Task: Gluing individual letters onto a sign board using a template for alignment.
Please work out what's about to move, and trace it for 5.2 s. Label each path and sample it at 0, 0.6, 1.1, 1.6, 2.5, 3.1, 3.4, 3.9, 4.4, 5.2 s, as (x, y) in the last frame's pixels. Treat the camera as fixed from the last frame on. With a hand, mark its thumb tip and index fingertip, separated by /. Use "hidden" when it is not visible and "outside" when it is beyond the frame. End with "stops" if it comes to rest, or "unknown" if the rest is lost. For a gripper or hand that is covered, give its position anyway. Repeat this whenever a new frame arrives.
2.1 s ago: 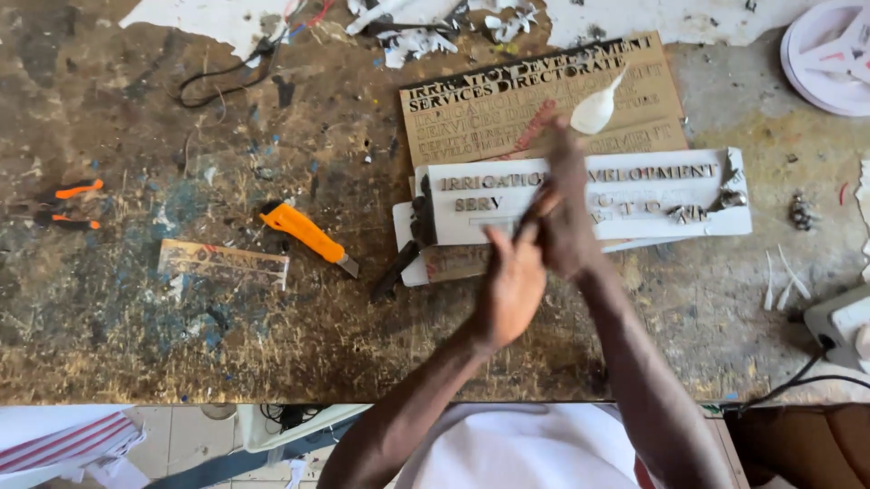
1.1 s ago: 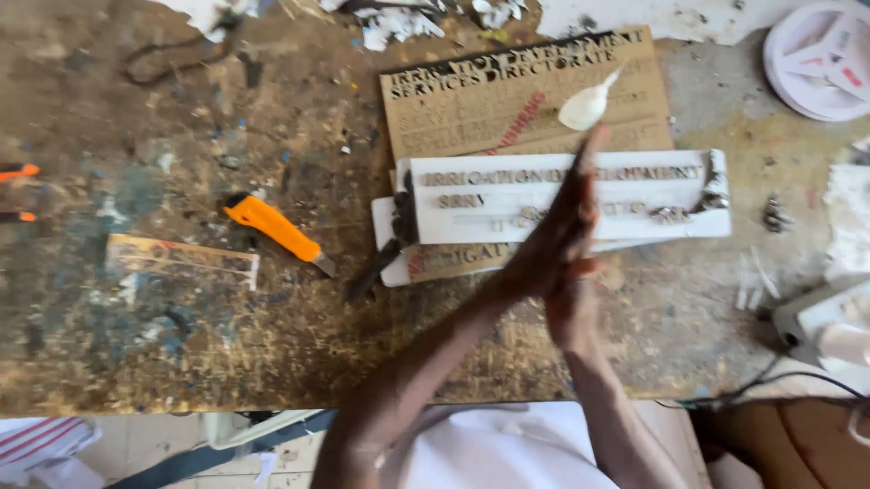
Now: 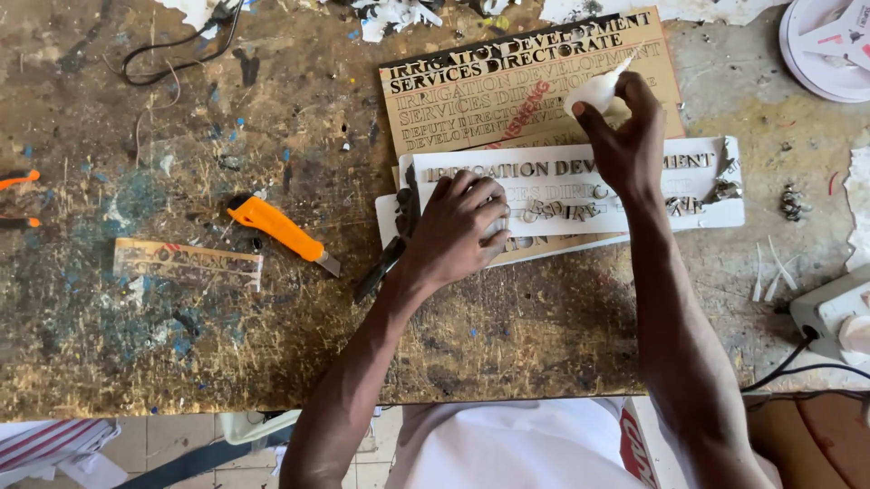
white glue bottle with nozzle: (594, 94) (610, 144) (601, 151) (594, 159) (582, 161) stops
small metallic cut-out letter I: hidden (487, 182) (486, 201) (485, 202) (485, 199) stops
left hand: (509, 231)/(503, 215) (480, 199)/(481, 187) (481, 220)/(482, 206) (482, 222)/(486, 204) (483, 216)/(486, 203) (487, 217)/(484, 194) stops
right hand: (579, 108)/(600, 100) (603, 154)/(607, 139) (595, 155)/(597, 149) (585, 168)/(590, 163) (576, 168)/(580, 161) stops

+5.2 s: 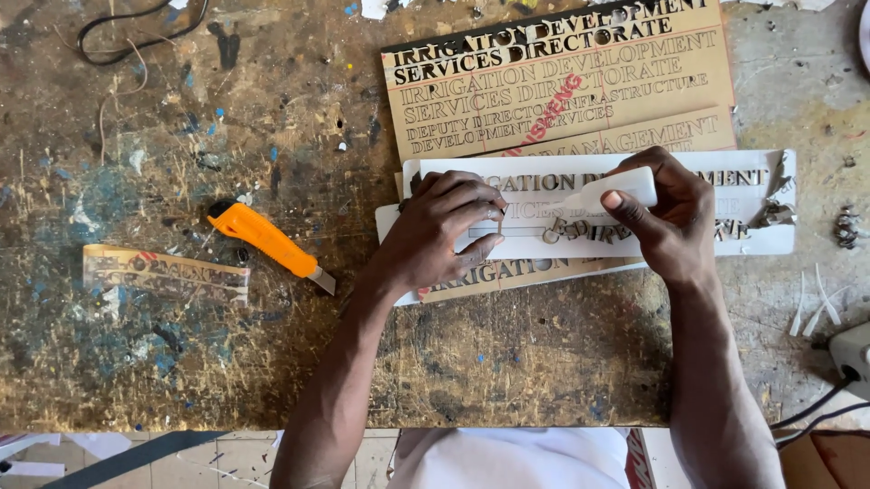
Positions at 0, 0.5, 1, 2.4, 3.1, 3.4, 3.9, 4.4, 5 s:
white glue bottle with nozzle: (616, 190) (619, 189) (617, 190) (618, 186) (646, 178) (679, 164) (642, 155) (650, 92) (651, 93)
left hand: (502, 240)/(502, 215) (500, 240)/(501, 215) (502, 240)/(501, 215) (502, 239)/(501, 215) (501, 238)/(501, 214) (498, 231)/(497, 212) (483, 227)/(479, 211) (482, 231)/(476, 220) (498, 230)/(500, 211)
right hand: (605, 193)/(617, 182) (609, 191)/(618, 179) (607, 192)/(617, 180) (608, 187)/(617, 171) (642, 185)/(645, 164) (681, 180)/(681, 156) (630, 175)/(661, 146) (637, 109)/(675, 85) (529, 230)/(525, 209)

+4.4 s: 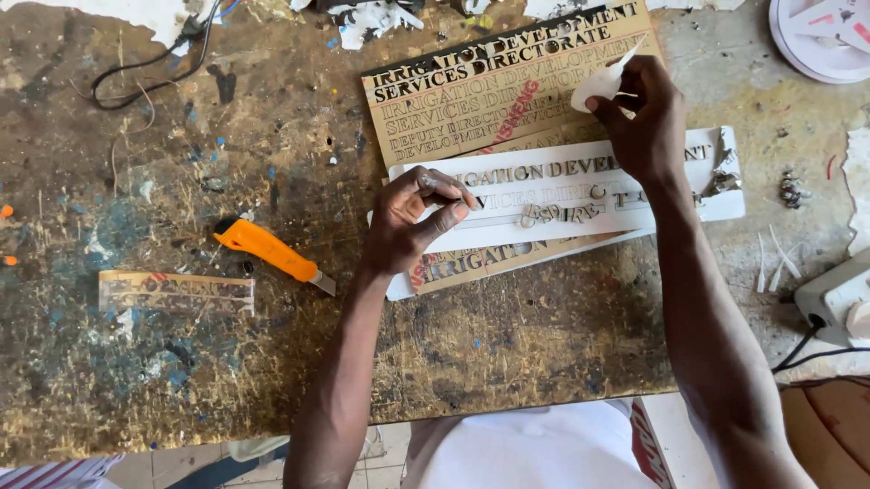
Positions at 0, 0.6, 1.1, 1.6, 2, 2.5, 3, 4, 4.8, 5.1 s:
small metallic cut-out letter I: (464, 201) (480, 202) (488, 207) (494, 212) (501, 203) (494, 200) (498, 192) (490, 198) stops
left hand: (462, 212)/(456, 202) (478, 213)/(477, 197) (486, 217)/(485, 200) (489, 219)/(486, 199) (476, 202)/(482, 193) (478, 207)/(479, 201) (477, 205)/(480, 197) (476, 208)/(483, 201) (473, 213)/(481, 209) (470, 220)/(483, 209)
right hand: (590, 103)/(617, 79) (505, 211)/(498, 191) (493, 219)/(488, 206) (499, 220)/(493, 207) (511, 208)/(506, 194) (501, 205)/(498, 190) (504, 197)/(500, 184) (497, 202)/(496, 190) stops

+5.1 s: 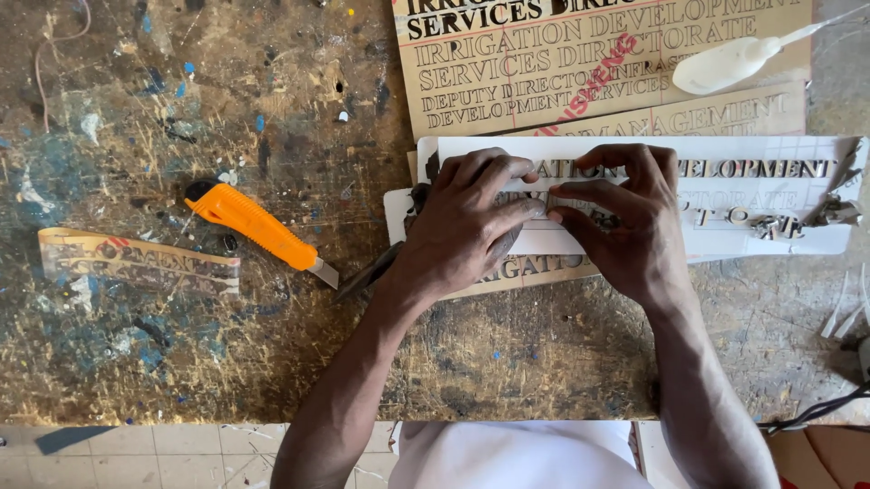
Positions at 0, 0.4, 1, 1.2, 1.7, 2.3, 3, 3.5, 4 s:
right hand: (556, 207)/(557, 191) (558, 210)/(557, 194) (557, 208)/(557, 194) (558, 208)/(556, 194) (559, 207)/(556, 194) (556, 207)/(556, 193) (555, 207)/(556, 193) (557, 208)/(556, 192) (577, 197)/(572, 184)

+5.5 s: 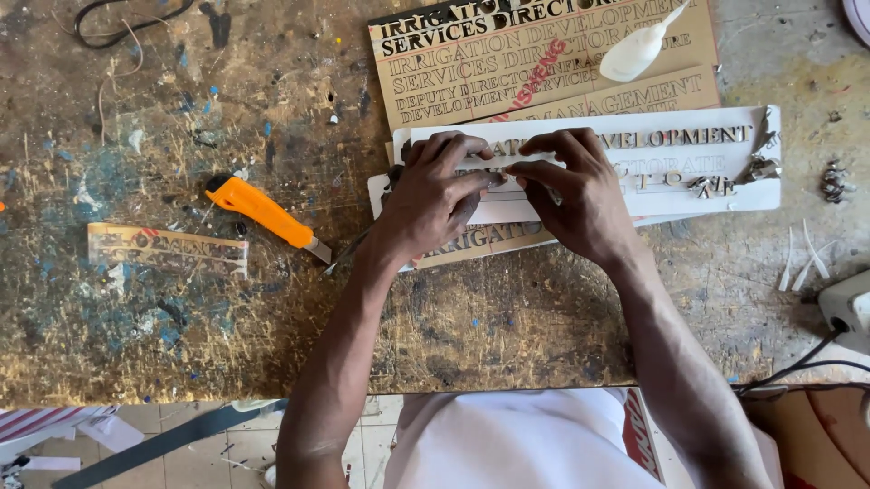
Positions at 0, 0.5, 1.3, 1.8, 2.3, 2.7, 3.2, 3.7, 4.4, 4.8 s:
left hand: (478, 190)/(487, 191) (477, 191)/(494, 191) (474, 202)/(493, 192) (468, 207)/(491, 192) (472, 210)/(492, 193) (470, 209)/(492, 194) (471, 198)/(490, 186) (497, 181)/(496, 171) stops
right hand: (526, 178)/(513, 173) (525, 178)/(510, 173) (524, 177)/(511, 175) (522, 177)/(509, 172) (525, 178)/(510, 175) (530, 179)/(513, 175) (533, 178)/(509, 176) (533, 179)/(513, 179) (573, 150)/(556, 142) (646, 94)/(690, 56)

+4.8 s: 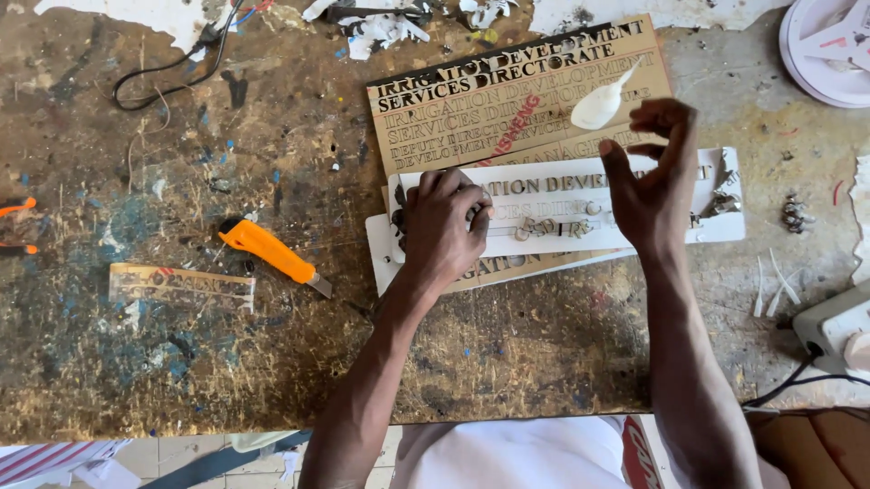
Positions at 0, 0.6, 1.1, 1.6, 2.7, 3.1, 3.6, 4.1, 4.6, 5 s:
white glue bottle with nozzle: (597, 106) (596, 112) (614, 155) (589, 166) (600, 185) (592, 178) stops
small metallic cut-out letter C: (523, 231) (523, 231) (523, 231) (515, 236) (487, 186) (484, 180) (484, 182) (462, 170) (452, 166) (452, 164)
left hand: (486, 214)/(482, 208) (487, 213)/(481, 210) (519, 241)/(516, 224) (510, 244)/(507, 231) (489, 198)/(488, 184) (484, 190)/(485, 184) (485, 193)/(481, 186) (464, 183)/(461, 164) (452, 181)/(447, 161) (453, 177)/(448, 161)
right hand: (607, 142)/(640, 111) (577, 123)/(595, 100) (588, 158)/(609, 116) (563, 176)/(581, 137) (598, 182)/(595, 176) (585, 172)/(599, 183) stops

